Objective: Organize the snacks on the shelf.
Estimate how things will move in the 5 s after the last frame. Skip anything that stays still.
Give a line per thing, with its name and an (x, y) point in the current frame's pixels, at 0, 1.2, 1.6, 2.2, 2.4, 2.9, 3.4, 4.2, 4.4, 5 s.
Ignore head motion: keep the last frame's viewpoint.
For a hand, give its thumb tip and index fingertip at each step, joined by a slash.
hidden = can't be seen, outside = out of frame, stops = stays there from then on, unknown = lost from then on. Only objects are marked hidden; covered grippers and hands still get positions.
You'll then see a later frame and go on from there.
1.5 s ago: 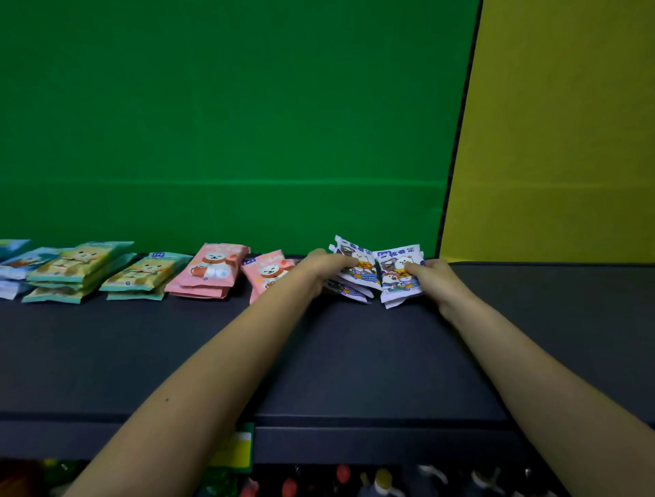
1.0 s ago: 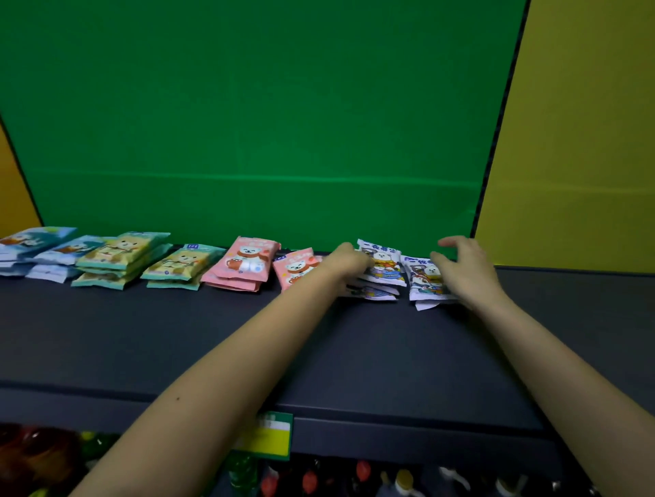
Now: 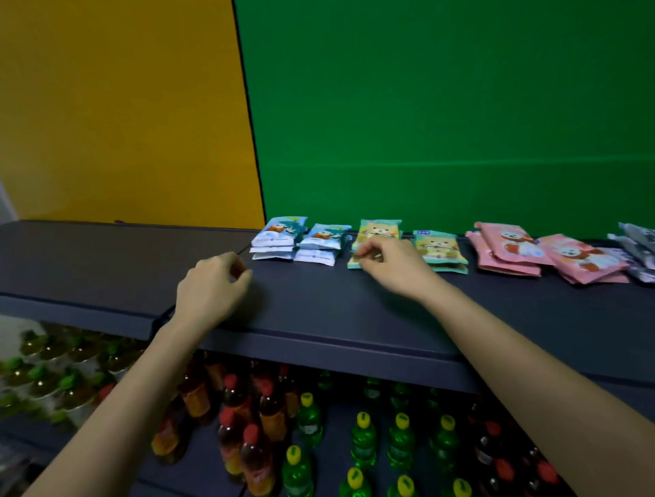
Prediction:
blue snack packet: (279, 231) (289, 224) (262, 293) (252, 287) stops
blue snack packet: (324, 236) (323, 228) (304, 283) (290, 287) (296, 285) stops
left hand: (248, 266)/(245, 269) (297, 217)/(276, 215) (270, 271)/(255, 269) (240, 285)/(265, 255) (252, 237)/(254, 220) (298, 243)/(278, 243) (301, 236)/(283, 228) (303, 197)/(295, 204) (353, 200)/(336, 211) (406, 233)/(375, 231)
right hand: (361, 257)/(354, 255) (304, 227)/(338, 216) (277, 274)/(309, 259) (261, 298)/(284, 260) (280, 249)/(302, 237) (306, 251)/(325, 248) (310, 249)/(322, 235) (356, 209)/(356, 204) (414, 226)/(428, 221) (408, 242)/(446, 230)

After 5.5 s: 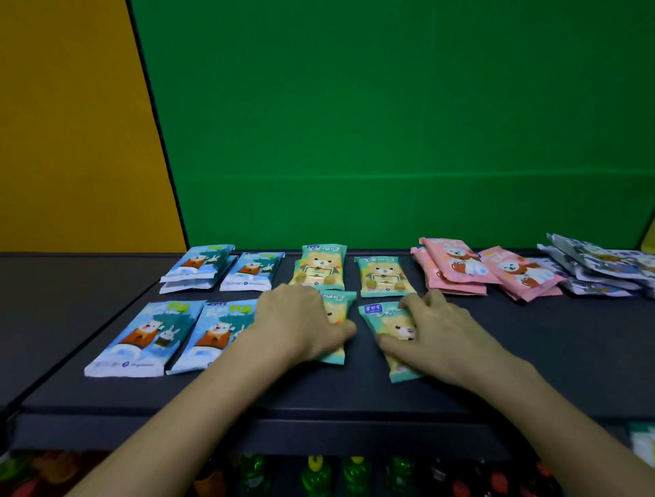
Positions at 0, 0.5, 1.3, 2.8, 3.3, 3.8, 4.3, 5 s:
green and yellow snack packet: (319, 326) (321, 338) (304, 326) stops
pink snack packet: (457, 259) (457, 259) (457, 259) (467, 262) (471, 255) (514, 344) (513, 341) (515, 339)
pink snack packet: (520, 272) (520, 272) (520, 272) (502, 267) (539, 256) (574, 338) (570, 337) (584, 335)
left hand: (355, 315)/(309, 312) (350, 358)/(335, 303) (346, 264)/(312, 258) (490, 254)/(441, 256) (495, 250)/(444, 254) (537, 319)/(468, 315) (522, 324)/(481, 297) (463, 266)/(424, 253)
right hand: (370, 332)/(394, 299) (381, 355)/(386, 301) (373, 287)/(375, 265) (492, 273)/(514, 263) (531, 259)/(544, 241) (580, 329)/(567, 300) (580, 334)/(542, 300) (504, 280)/(505, 266)

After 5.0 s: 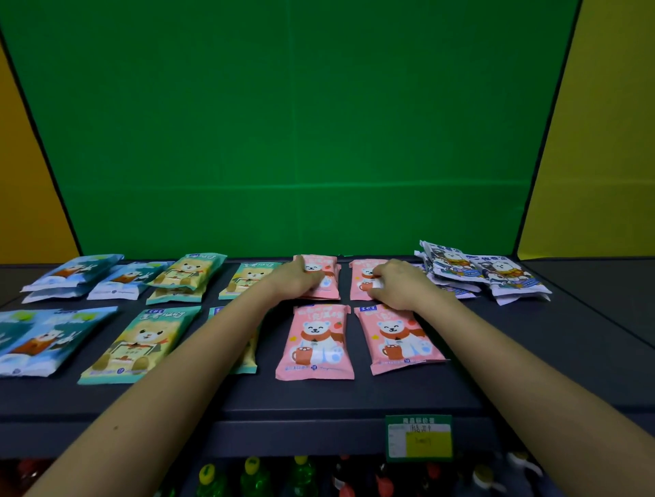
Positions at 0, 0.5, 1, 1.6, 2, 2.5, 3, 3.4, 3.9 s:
white cartoon snack packet: (451, 261) (451, 261) (454, 263) (452, 268) (482, 333) (479, 337) (461, 337) stops
white cartoon snack packet: (509, 276) (509, 276) (500, 273) (491, 273) (560, 335) stops
white cartoon snack packet: (450, 281) (450, 281) (450, 281) (450, 281) (450, 281) (450, 281) (450, 281) (443, 271) (431, 274)
white cartoon snack packet: (514, 297) (514, 297) (514, 297) (514, 297) (514, 297) (514, 297) (514, 297) (514, 297) (510, 281)
left hand: (325, 272)/(301, 260) (325, 244)/(316, 241) (452, 246)/(426, 237) (486, 267)/(445, 258) (530, 335)/(472, 294) (531, 355)/(515, 309) (438, 253)/(421, 266) (424, 268)/(429, 273) (415, 270)/(416, 277)
right hand: (363, 284)/(374, 271) (378, 262)/(375, 249) (494, 265)/(506, 258) (488, 274)/(506, 255) (565, 334)/(556, 304) (584, 358)/(541, 310) (485, 260)/(478, 268) (444, 269)/(477, 268) (493, 257)/(495, 247)

